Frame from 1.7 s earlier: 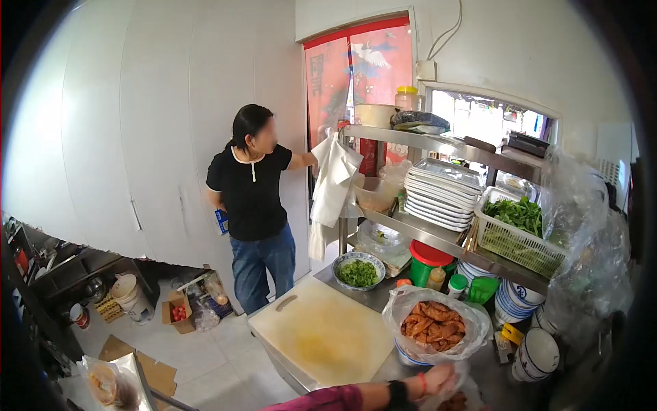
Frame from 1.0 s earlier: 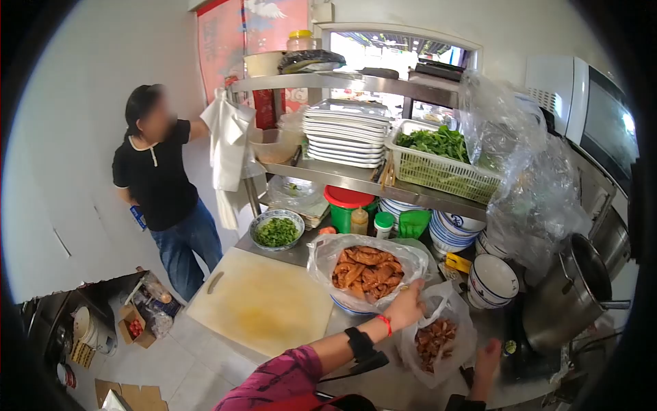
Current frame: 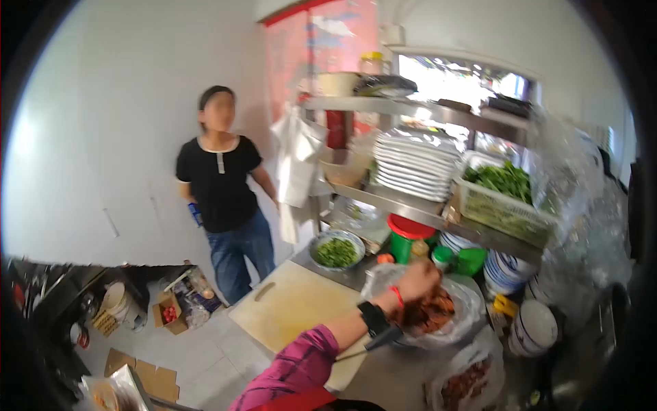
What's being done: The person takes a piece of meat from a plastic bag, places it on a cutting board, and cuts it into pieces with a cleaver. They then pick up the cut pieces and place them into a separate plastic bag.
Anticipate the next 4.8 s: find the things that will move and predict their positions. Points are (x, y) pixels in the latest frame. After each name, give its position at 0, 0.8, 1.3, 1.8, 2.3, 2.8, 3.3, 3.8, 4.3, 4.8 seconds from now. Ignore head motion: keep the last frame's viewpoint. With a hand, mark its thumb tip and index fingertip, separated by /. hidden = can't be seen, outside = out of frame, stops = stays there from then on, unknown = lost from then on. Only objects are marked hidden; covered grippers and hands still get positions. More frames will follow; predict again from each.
steel cleaver with black handle: hidden (494, 404) (506, 406) (533, 390) (481, 402) (457, 389) (431, 373) (421, 371) (420, 384) (430, 392)
long thick strip of braised intestine: (414, 303) (435, 211) (313, 250) (332, 317) (313, 302) stops
thinner strip of braised intestine: hidden hidden hidden hidden (389, 333) (346, 289) (292, 284) (320, 297) (330, 283) (330, 283)
left hand: (435, 271)/(434, 274) (430, 123)/(441, 125) (251, 155)/(260, 151) (297, 280)/(297, 276) (372, 344)/(374, 328) (307, 272)/(314, 267) (258, 266)/(264, 259) (312, 264)/(318, 260) (351, 310)/(356, 292) (392, 289)/(396, 287)
right hand: outside/(495, 407) outside/(502, 407) outside outside outside outside (410, 402)/(402, 410) (401, 401)/(392, 410) outside outside

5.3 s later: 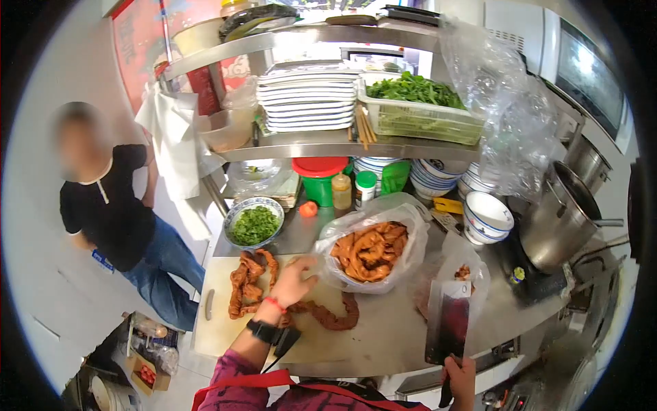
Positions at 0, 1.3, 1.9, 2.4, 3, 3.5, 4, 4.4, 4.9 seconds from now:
steel cleaver with black handle: (448, 324) (339, 314) (352, 323) (365, 319) (338, 314) (313, 308) (314, 316) (302, 301) (304, 290)
long thick strip of braised intestine: (320, 313) (260, 316) (247, 323) (239, 335) (246, 336) (231, 327) stops
left hand: (314, 279)/(313, 259) (248, 320)/(249, 316) (297, 330)/(302, 310) (286, 334)/(295, 323) (314, 332)/(323, 325) (297, 334)/(309, 323) (299, 331)/(308, 323) (290, 332)/(297, 326) (288, 330)/(294, 322)
right hand: (448, 358)/(447, 369) (349, 349)/(355, 359) (370, 353)/(378, 340) (378, 353)/(383, 345) (342, 345)/(353, 337) (326, 339)/(331, 331) (326, 344)/(329, 337) (313, 330)/(318, 325) (308, 320)/(312, 313)

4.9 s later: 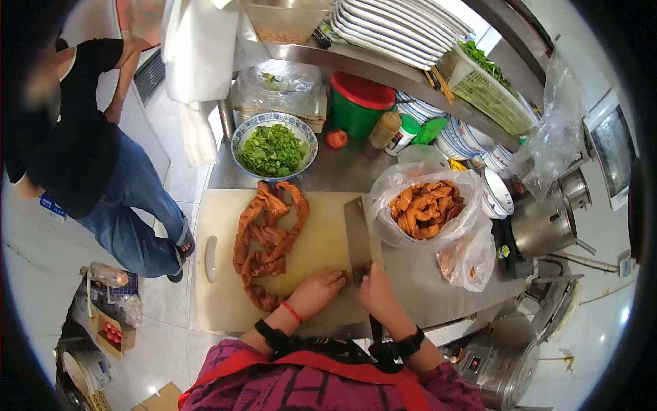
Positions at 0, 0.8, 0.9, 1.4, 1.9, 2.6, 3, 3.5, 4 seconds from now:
steel cleaver with black handle: (358, 245) (346, 268) (342, 272) (360, 260) (348, 246) (356, 284) (358, 245) (337, 272) (360, 270)
left hand: (334, 292)/(341, 282) (329, 291)/(329, 288) (327, 292)/(327, 290) (342, 290)/(342, 283) (328, 293)/(329, 288) (327, 292)/(328, 287) (329, 295)/(333, 286) stops
right hand: (364, 281)/(369, 273) (366, 304)/(370, 295) (362, 305)/(365, 296) (376, 296)/(381, 288) (356, 280)/(362, 273) (373, 319)/(377, 307) (366, 277)/(373, 266) (359, 308)/(360, 299) (376, 308)/(382, 298)

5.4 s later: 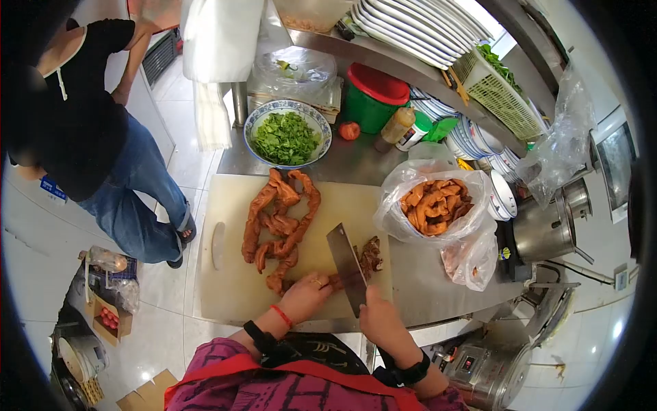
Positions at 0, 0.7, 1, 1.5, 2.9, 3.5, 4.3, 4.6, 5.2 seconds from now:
steel cleaver with black handle: (348, 271) (355, 268) (342, 248) (346, 273) (345, 277) (343, 265) (331, 273) (320, 248) (400, 298)
long thick strip of braised intestine: (277, 278) (284, 278) (286, 279) (291, 265) (297, 262) (298, 258) (299, 254) (300, 252) (298, 269)
left hand: (325, 298)/(331, 289) (333, 293)/(343, 285) (335, 295)/(341, 290) (316, 295)/(318, 289) (326, 290)/(328, 285) (312, 297)/(320, 286) (303, 297)/(311, 288) (307, 296)/(312, 290) (363, 295)/(360, 252)
right hand: (362, 308)/(369, 294) (368, 304)/(375, 295) (354, 285)/(362, 276) (360, 309)/(367, 299) (363, 316)/(365, 304) (357, 304)/(364, 292) (345, 311)/(350, 301) (330, 289)/(336, 279) (393, 324)/(400, 312)

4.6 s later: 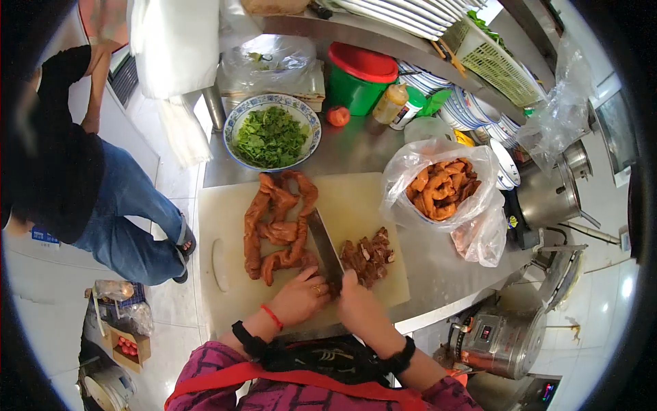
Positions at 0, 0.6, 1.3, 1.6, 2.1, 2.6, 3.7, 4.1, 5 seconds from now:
steel cleaver with black handle: (326, 253) (415, 288) (405, 277) (495, 274) (514, 243) (447, 287) (513, 299) (415, 281) (413, 275)
long thick strip of braised intestine: (306, 260) (307, 278) (307, 278) (307, 278) (307, 278) (307, 278) (307, 278) (310, 281) (331, 273)
bunch of chopped intestine pieces: (368, 257) (386, 266) (405, 265) (504, 258) (490, 218) (483, 227) stops
left hand: (321, 304)/(326, 298) (379, 293)/(370, 250) (417, 282)/(415, 256) (512, 277)/(519, 254) (492, 218)/(491, 203) (402, 264)/(400, 253) (496, 242)/(501, 235) (299, 296)/(300, 276) (307, 264)/(298, 255)
right hand: (344, 295)/(349, 283) (411, 315)/(417, 302) (407, 317)/(411, 305) (485, 305)/(492, 300) (510, 268)/(514, 263) (453, 315)/(452, 301) (501, 312)/(506, 305) (434, 308)/(436, 298) (430, 304)/(435, 292)

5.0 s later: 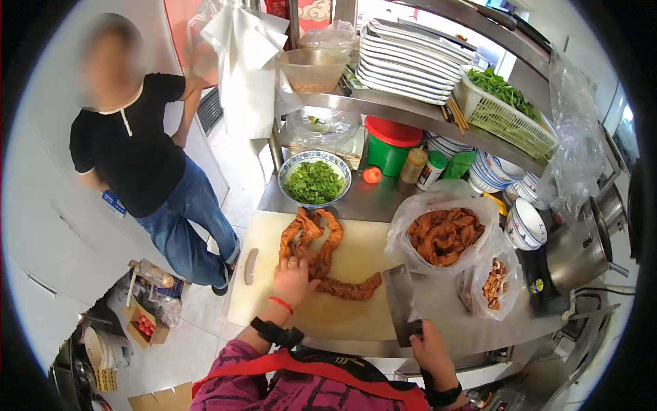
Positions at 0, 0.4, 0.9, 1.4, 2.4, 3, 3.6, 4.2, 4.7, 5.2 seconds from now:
steel cleaver with black handle: (401, 306) (404, 306) (396, 300) (380, 283) (366, 277) (370, 270) (368, 262) (362, 262) (364, 286) (366, 271)
long thick strip of braised intestine: (328, 286) (331, 287) (322, 292) (304, 285) (303, 284) (294, 279) (295, 279) (281, 272) (295, 276) (294, 273)
thinner strip of braised intestine: (333, 228) (338, 218) (352, 215) stops
left hand: (311, 272)/(306, 262) (340, 221)/(338, 212) (323, 303)/(333, 290) (355, 308)/(359, 301) (351, 311)/(361, 302) (343, 310)/(351, 301) (345, 308)/(351, 301) (329, 302)/(340, 292) (341, 315)/(352, 303) (339, 312)/(350, 306)
right hand: (413, 337)/(420, 328) (411, 339)/(420, 332) (405, 336)/(414, 328) (396, 316)/(402, 308) (388, 309)/(390, 303) (378, 301)/(386, 293) (373, 293)/(379, 282) (363, 290)/(372, 280) (376, 321)/(381, 314) (370, 303)/(378, 295)

